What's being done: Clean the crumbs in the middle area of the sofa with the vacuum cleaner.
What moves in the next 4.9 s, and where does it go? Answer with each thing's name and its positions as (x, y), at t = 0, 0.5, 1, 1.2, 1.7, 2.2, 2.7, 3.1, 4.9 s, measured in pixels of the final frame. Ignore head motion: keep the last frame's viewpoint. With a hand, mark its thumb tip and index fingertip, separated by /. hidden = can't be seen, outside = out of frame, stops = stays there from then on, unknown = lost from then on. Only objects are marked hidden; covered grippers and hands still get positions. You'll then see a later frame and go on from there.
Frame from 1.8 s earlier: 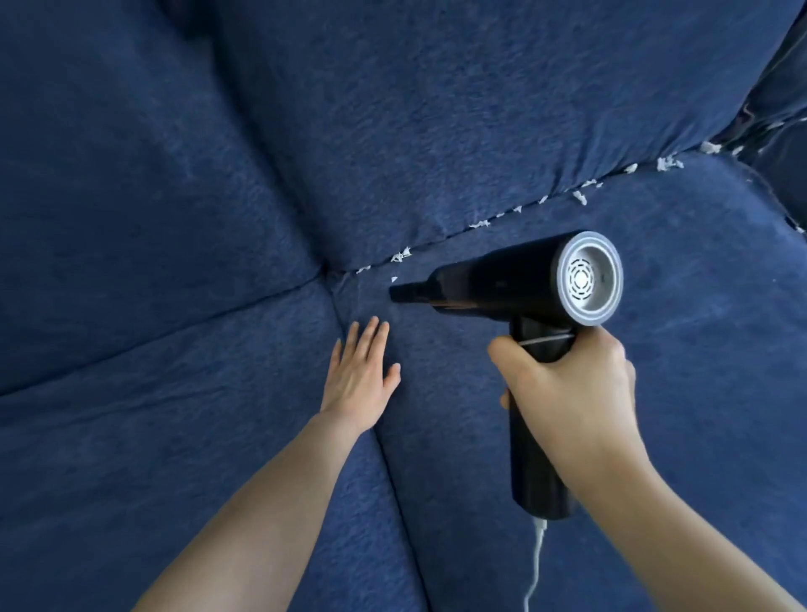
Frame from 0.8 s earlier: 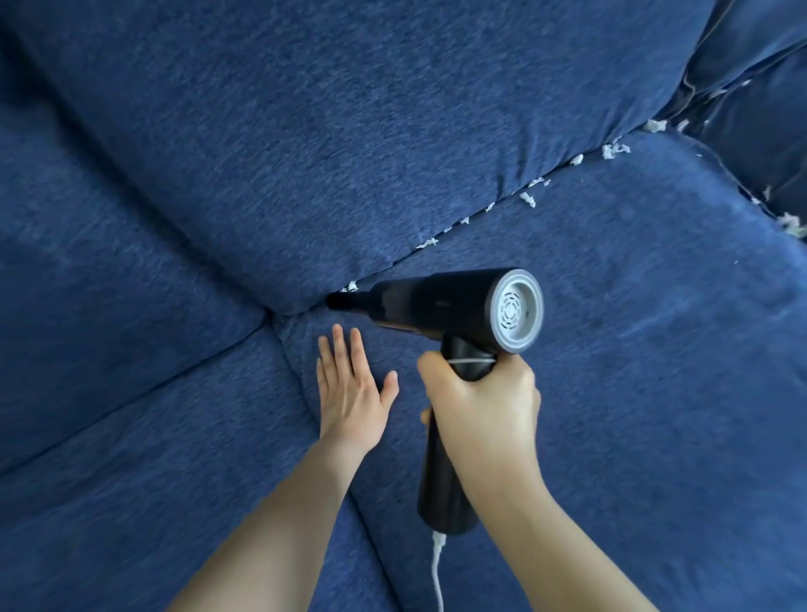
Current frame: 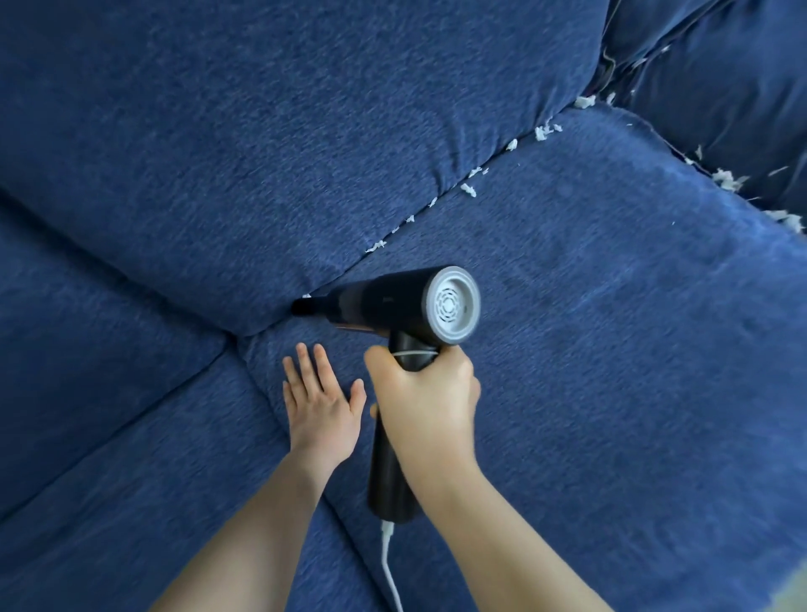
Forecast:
black handheld vacuum cleaner: (406, 315) (432, 313) (431, 318) (418, 320) (522, 268) (557, 233) (602, 208) (569, 194) (577, 169)
left hand: (348, 388)/(309, 346) (352, 388)/(311, 346) (354, 373)/(318, 352) (351, 372)/(318, 366) (398, 313)/(369, 276) (407, 323)/(373, 288) (426, 287)/(400, 250) (446, 268)/(416, 254) (464, 281)/(441, 250)
right hand: (376, 353)/(393, 368) (393, 348)/(402, 364) (392, 340)/(394, 348) (382, 332)/(387, 342) (474, 294)/(480, 303) (511, 256)/(519, 265) (554, 232)/(559, 240) (528, 209)/(541, 226) (554, 175)/(554, 195)

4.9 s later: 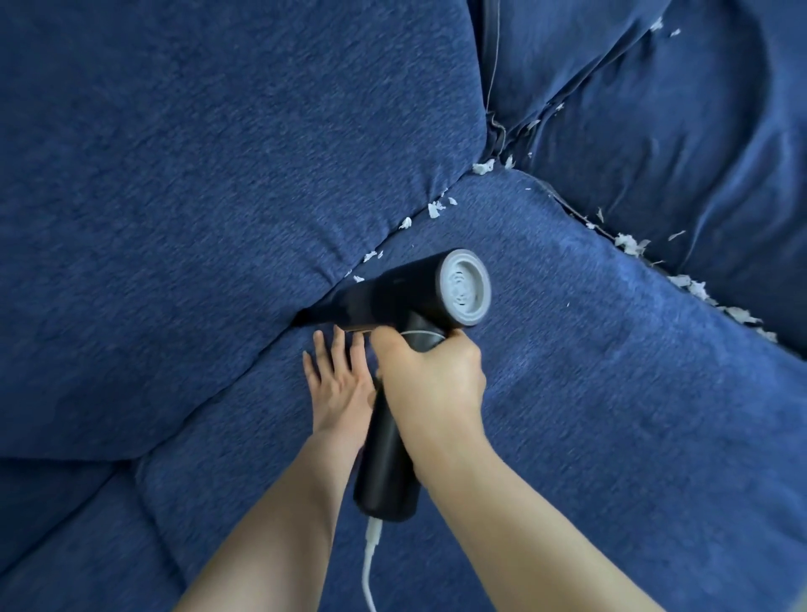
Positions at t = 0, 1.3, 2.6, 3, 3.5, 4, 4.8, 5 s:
black handheld vacuum cleaner: (409, 305) (541, 191) (559, 170) (581, 164) (588, 132) (604, 120) (666, 109) (652, 114)
left hand: (368, 371)/(343, 338) (410, 322)/(367, 294) (411, 322)/(367, 294) (415, 323)/(368, 293) (456, 289)/(411, 252) (455, 290)/(410, 252) (469, 272)/(423, 246) (480, 265)/(429, 241)
right hand: (375, 322)/(393, 329) (506, 227)/(515, 239) (528, 209)/(538, 219) (544, 204)/(555, 216) (553, 174)/(566, 187) (564, 159)/(575, 169) (624, 155)/(633, 166) (610, 156)/(619, 168)

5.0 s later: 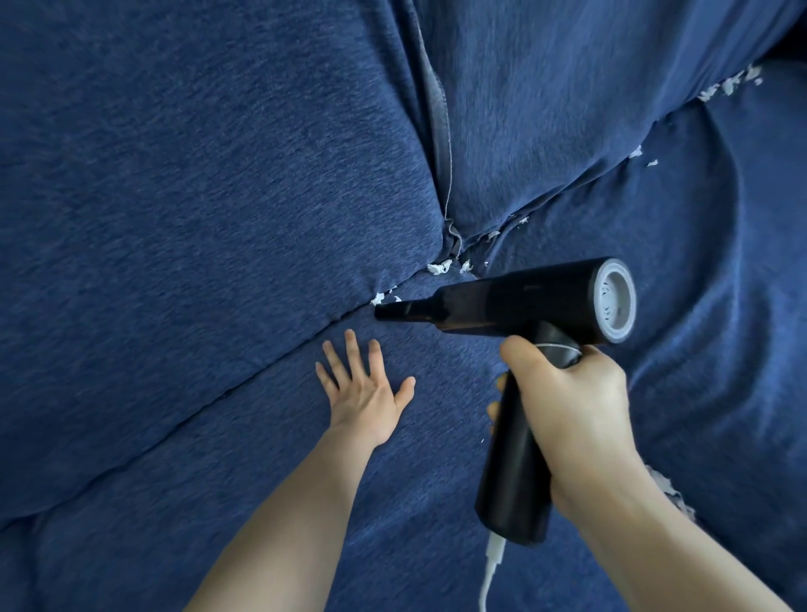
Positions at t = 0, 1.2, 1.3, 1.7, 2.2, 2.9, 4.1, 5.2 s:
black handheld vacuum cleaner: (545, 314) (588, 280) (577, 273) (561, 270) (562, 261) (622, 237) (601, 271) (634, 257)
left hand: (411, 374)/(369, 337) (410, 384)/(368, 340) (410, 384)/(368, 341) (409, 383)/(367, 342) (405, 379)/(365, 342) (425, 339)/(390, 307) (429, 352)/(398, 336) (442, 334)/(416, 296)
right hand: (499, 346)/(507, 359) (542, 309)/(546, 325) (536, 298)/(537, 313) (523, 294)/(526, 306) (538, 282)/(540, 293) (582, 265)/(589, 280) (544, 294)/(553, 310) (589, 282)/(590, 294)

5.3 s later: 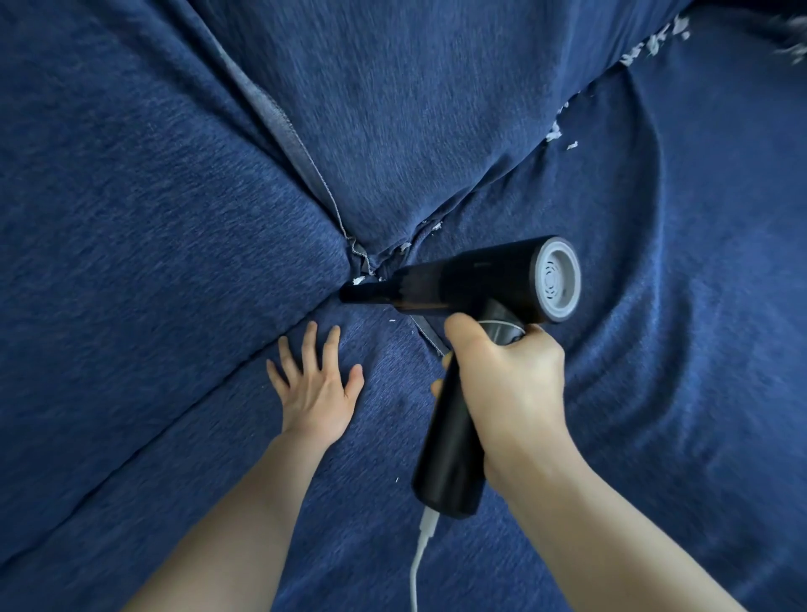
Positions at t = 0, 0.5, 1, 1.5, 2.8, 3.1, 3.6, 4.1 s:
black handheld vacuum cleaner: (492, 291) (532, 266) (568, 263) (548, 262) (546, 307) (628, 329) (696, 400) (722, 393)
left hand: (357, 366)/(332, 327) (368, 357)/(340, 315) (381, 351)/(351, 323) (388, 367)/(353, 332) (395, 371)/(365, 327) (403, 380)/(368, 335) (385, 386)/(371, 345) (393, 397)/(374, 354)
right hand: (444, 324)/(452, 335) (486, 302)/(495, 312) (510, 302)/(519, 316) (498, 295)/(502, 306) (518, 358)/(531, 366) (589, 383)/(612, 400) (659, 460)/(710, 487) (689, 451)/(737, 477)

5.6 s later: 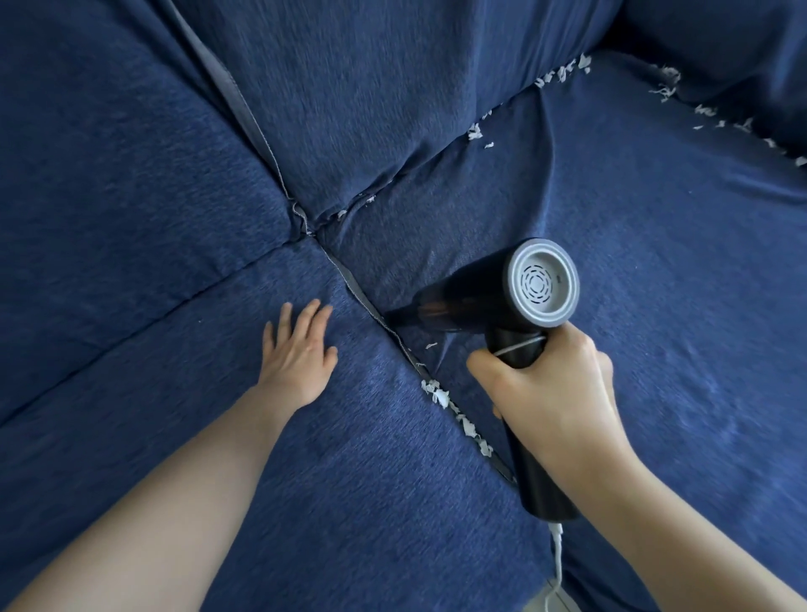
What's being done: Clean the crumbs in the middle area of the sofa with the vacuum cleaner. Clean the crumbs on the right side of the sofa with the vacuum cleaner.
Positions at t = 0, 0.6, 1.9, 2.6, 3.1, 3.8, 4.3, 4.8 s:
black handheld vacuum cleaner: (497, 313) (484, 297) (553, 377) (555, 419) (632, 451) (675, 499) (745, 537) (711, 497)
left hand: (333, 343)/(324, 301) (365, 343)/(366, 310) (360, 401)/(352, 362) (395, 430)/(375, 380) (422, 440)/(373, 380) (421, 440)/(376, 384) (420, 439)/(377, 385) (415, 429)/(376, 384)
right hand: (479, 347)/(509, 361) (469, 337)/(493, 351) (543, 433)/(576, 445) (550, 463)/(592, 465) (627, 509)/(663, 505) (678, 565)/(734, 567) outside/(793, 607) (733, 577)/(753, 556)

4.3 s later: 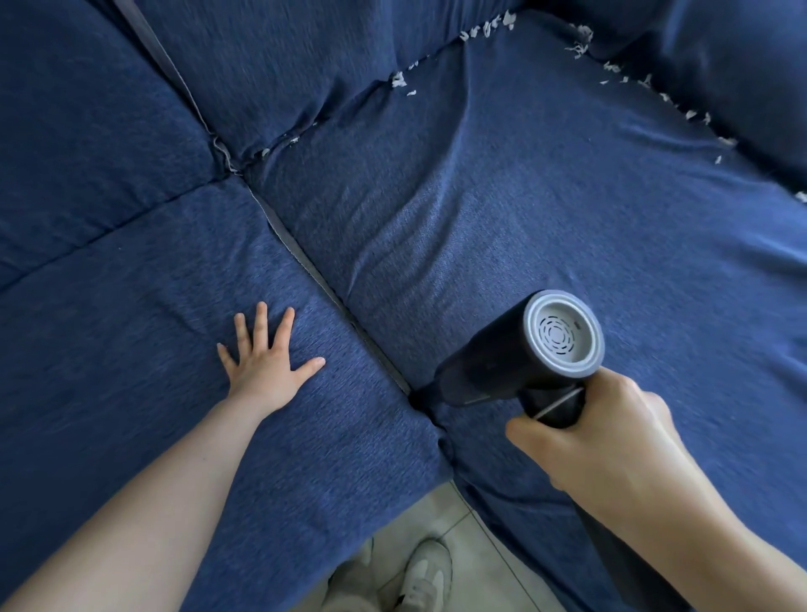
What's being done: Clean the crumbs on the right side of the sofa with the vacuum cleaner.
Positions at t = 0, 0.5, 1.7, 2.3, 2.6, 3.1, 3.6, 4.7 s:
black handheld vacuum cleaner: (520, 368) (495, 337) (357, 71) (381, 66) (397, 55) (404, 60) (389, 65) (537, 29)
left hand: (325, 355)/(288, 308) (320, 346)/(286, 306) (318, 207)/(297, 171) (312, 198)/(299, 178) (316, 194)/(297, 169) (318, 199)/(303, 188) (319, 200)/(301, 187) (378, 163)/(359, 135)
right hand: (513, 424)/(548, 418) (495, 389)/(525, 383) (337, 105)/(348, 120) (354, 93)/(362, 114) (367, 81)/(378, 106) (369, 83)/(380, 107) (365, 91)/(377, 99) (506, 59)/(509, 78)

